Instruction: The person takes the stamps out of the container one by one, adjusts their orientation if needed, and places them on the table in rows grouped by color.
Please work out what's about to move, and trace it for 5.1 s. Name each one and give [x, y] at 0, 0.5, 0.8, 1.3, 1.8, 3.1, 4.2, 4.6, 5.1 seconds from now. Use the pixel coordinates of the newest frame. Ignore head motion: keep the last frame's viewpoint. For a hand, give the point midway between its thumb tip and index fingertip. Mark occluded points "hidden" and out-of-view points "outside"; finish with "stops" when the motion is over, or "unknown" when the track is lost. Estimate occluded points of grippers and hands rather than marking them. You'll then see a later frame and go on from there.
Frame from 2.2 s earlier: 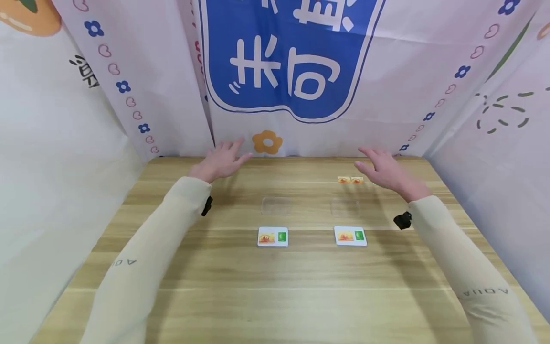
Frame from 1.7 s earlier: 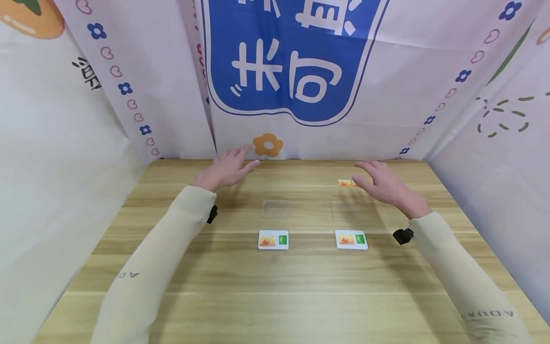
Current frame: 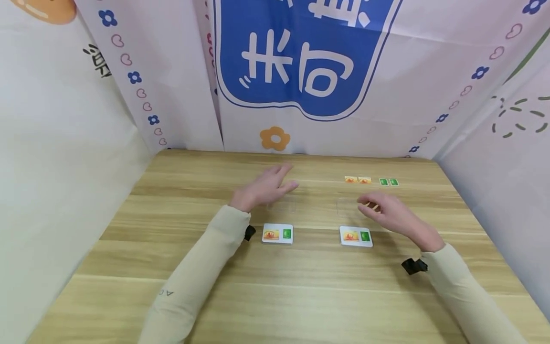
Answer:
left hand: [288, 174] [300, 189] [307, 194] [327, 207] [334, 220] [335, 235] stops
right hand: [349, 204] [347, 212] [349, 216] [351, 223] [348, 227] [349, 231] stops

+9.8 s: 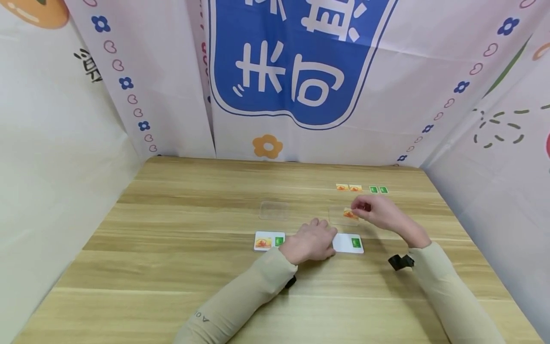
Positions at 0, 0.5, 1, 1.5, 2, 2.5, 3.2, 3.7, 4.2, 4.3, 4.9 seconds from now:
orange stamp: [351, 214] [346, 207] [339, 198] [337, 195] [335, 194] [331, 191] [330, 188] stops
right hand: [345, 212] [340, 205] [333, 196] [330, 193] [327, 190] [324, 188] [323, 184] stops

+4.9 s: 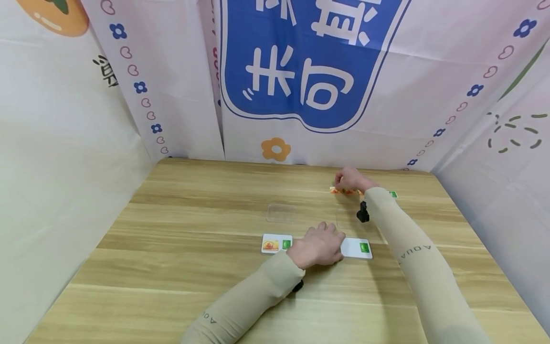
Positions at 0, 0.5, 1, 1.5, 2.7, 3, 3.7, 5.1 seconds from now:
right hand: [328, 188] [329, 188] [329, 188] [329, 187] [329, 187] [330, 189] [333, 194] [342, 209]

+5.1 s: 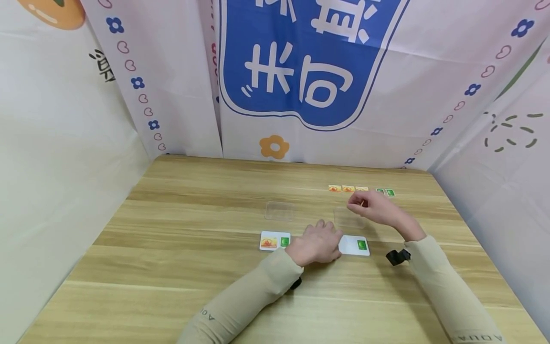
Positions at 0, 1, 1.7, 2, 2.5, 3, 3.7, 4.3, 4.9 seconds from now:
right hand: [340, 207] [350, 224] [353, 233] [352, 236] [353, 239] [353, 240] [354, 240] [354, 237] [356, 236]

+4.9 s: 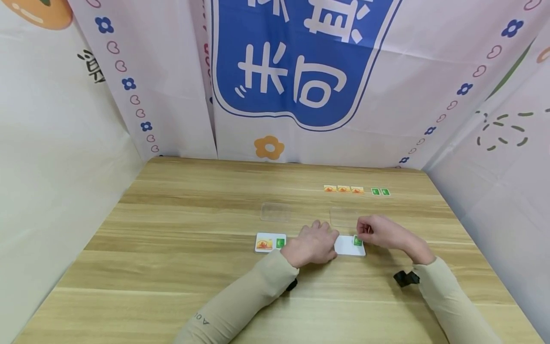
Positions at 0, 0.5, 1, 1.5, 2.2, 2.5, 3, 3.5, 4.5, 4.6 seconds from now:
green stamp: [358, 241] [357, 239] [359, 237] [361, 233] [366, 232] [367, 230] [370, 228] [374, 226] [381, 219] [382, 218]
right hand: [351, 236] [353, 235] [355, 234] [357, 231] [360, 227] [361, 225] [363, 223] [367, 220] [374, 214] [373, 214]

